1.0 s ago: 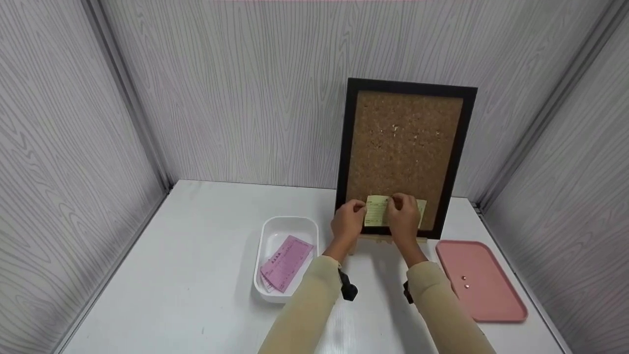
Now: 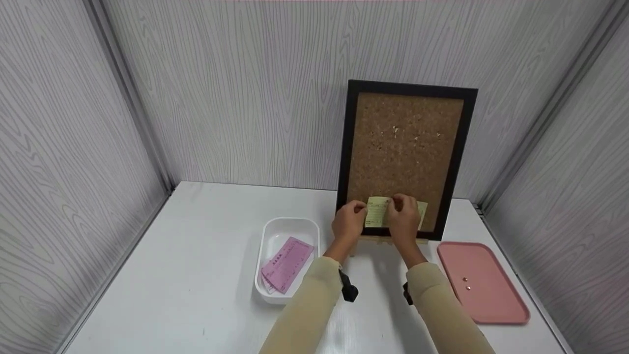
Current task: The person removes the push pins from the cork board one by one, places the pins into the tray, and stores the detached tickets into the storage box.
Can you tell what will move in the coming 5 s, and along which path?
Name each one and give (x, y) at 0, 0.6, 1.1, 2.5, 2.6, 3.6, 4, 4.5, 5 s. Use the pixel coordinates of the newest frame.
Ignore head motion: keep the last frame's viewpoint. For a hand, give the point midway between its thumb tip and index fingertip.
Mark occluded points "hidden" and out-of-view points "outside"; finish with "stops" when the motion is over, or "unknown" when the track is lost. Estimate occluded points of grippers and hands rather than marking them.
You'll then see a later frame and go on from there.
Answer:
yellow paper ticket: (396, 213) (396, 214) (395, 214) (391, 212) (388, 213) (324, 226) (306, 236) (293, 246) (288, 247)
small metal push pin: (388, 201) (388, 201) (388, 201) (399, 204) (402, 205) (446, 238) (463, 253) (471, 271) (471, 277)
left hand: (363, 202) (363, 203) (363, 202) (359, 204) (356, 206) (290, 231) (274, 242) (265, 251) (259, 255)
right hand: (387, 194) (387, 195) (387, 195) (394, 201) (398, 202) (442, 236) (459, 250) (467, 265) (468, 272)

